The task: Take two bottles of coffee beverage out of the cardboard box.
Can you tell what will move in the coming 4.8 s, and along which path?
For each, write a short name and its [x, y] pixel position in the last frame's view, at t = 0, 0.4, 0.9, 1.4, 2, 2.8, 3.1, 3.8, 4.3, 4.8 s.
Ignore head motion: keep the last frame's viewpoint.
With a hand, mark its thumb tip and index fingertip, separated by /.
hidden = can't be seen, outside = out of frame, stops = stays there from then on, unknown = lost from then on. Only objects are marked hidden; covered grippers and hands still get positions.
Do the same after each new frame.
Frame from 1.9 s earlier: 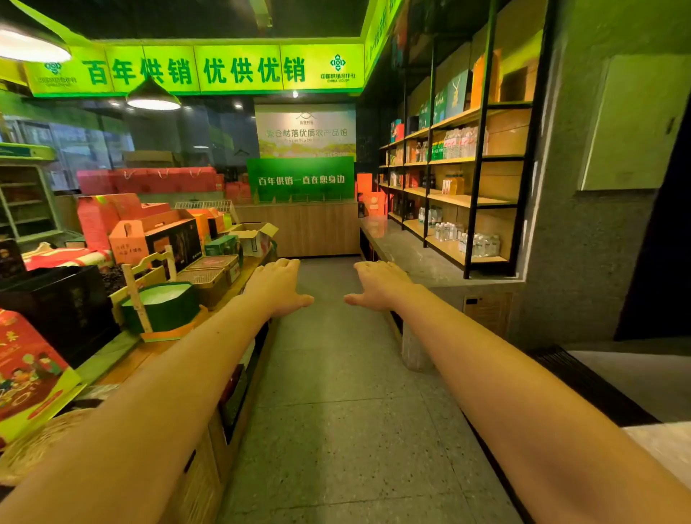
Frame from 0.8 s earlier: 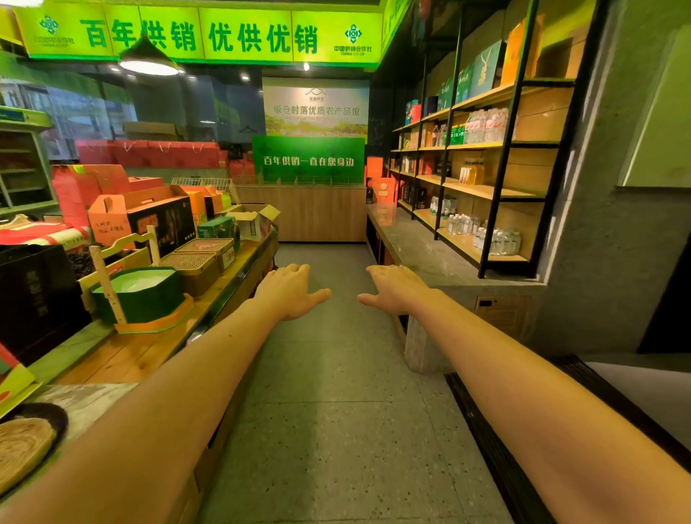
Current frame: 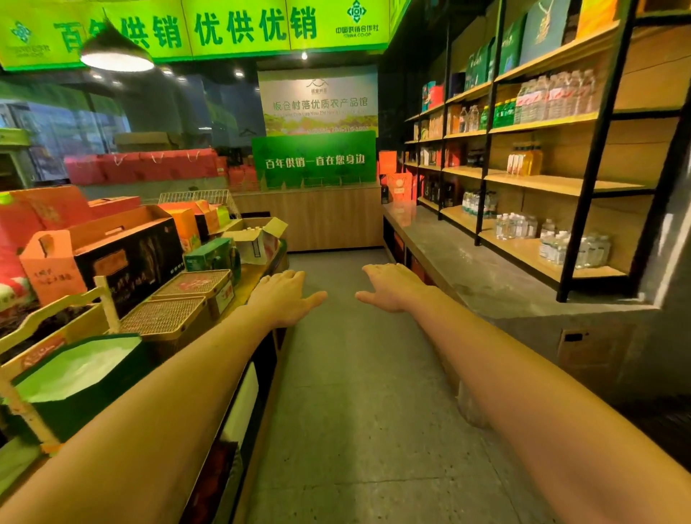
left hand: [328, 285]/[305, 265] [336, 228]/[318, 221] [330, 213]/[319, 203] [326, 201]/[319, 193] [329, 190]/[322, 184] [282, 199]/[274, 196] [254, 209]/[245, 208] [242, 233]/[232, 235] [240, 241]/[234, 243] [241, 242]/[235, 245]
right hand: [354, 288]/[365, 265] [356, 232]/[363, 220] [346, 214]/[351, 205] [336, 200]/[341, 197] [337, 189]/[340, 186] [290, 196]/[289, 194] [262, 206]/[259, 205] [242, 231]/[236, 232] [240, 240]/[236, 241] [242, 241]/[238, 241]

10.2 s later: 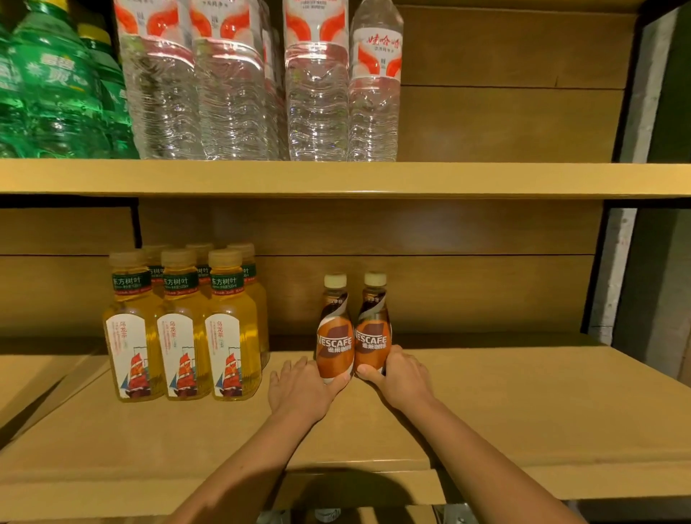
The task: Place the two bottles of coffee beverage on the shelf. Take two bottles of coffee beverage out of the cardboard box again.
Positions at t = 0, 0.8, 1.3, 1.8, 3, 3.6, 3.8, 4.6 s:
left hand: [349, 369]/[320, 363] [329, 396]/[288, 348] outside unknown
right hand: [357, 365]/[382, 355] [338, 388]/[364, 352] outside unknown

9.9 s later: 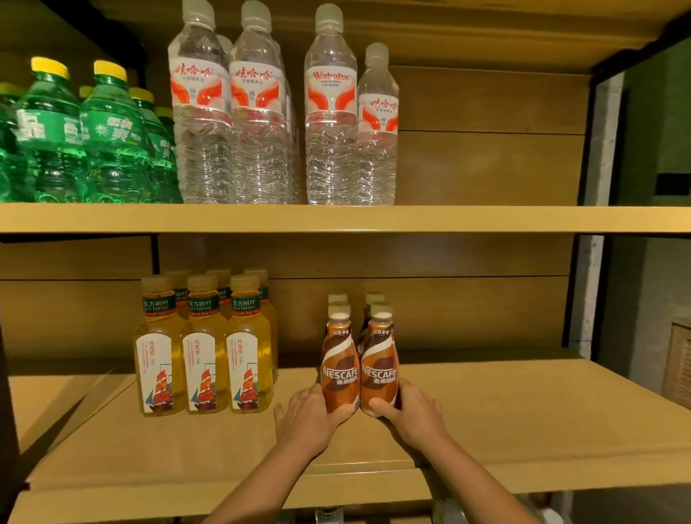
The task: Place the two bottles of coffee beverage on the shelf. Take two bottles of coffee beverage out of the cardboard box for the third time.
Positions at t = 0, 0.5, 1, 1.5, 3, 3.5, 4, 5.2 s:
left hand: [355, 400]/[332, 386] [351, 405]/[307, 369] outside unknown
right hand: [367, 397]/[380, 384] [362, 414]/[397, 375] outside unknown

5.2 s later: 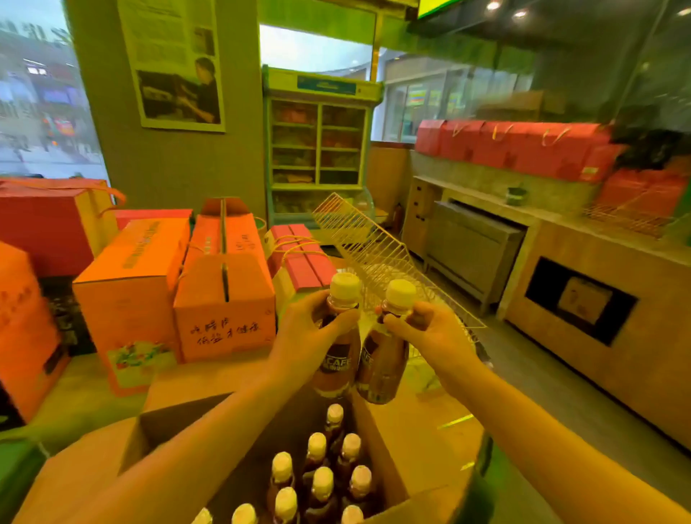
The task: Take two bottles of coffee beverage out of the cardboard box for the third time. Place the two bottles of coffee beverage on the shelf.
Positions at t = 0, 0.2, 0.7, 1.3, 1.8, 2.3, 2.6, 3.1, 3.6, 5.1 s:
brown Nescafe coffee bottle: [338, 340] [444, 327] outside hidden hidden hidden hidden hidden hidden hidden
brown Nescafe coffee bottle: [385, 347] [501, 344] hidden hidden hidden hidden hidden hidden hidden hidden
left hand: [360, 316]/[358, 301] [468, 299]/[474, 285] unknown
right hand: [380, 324]/[378, 312] [499, 306]/[492, 295] unknown

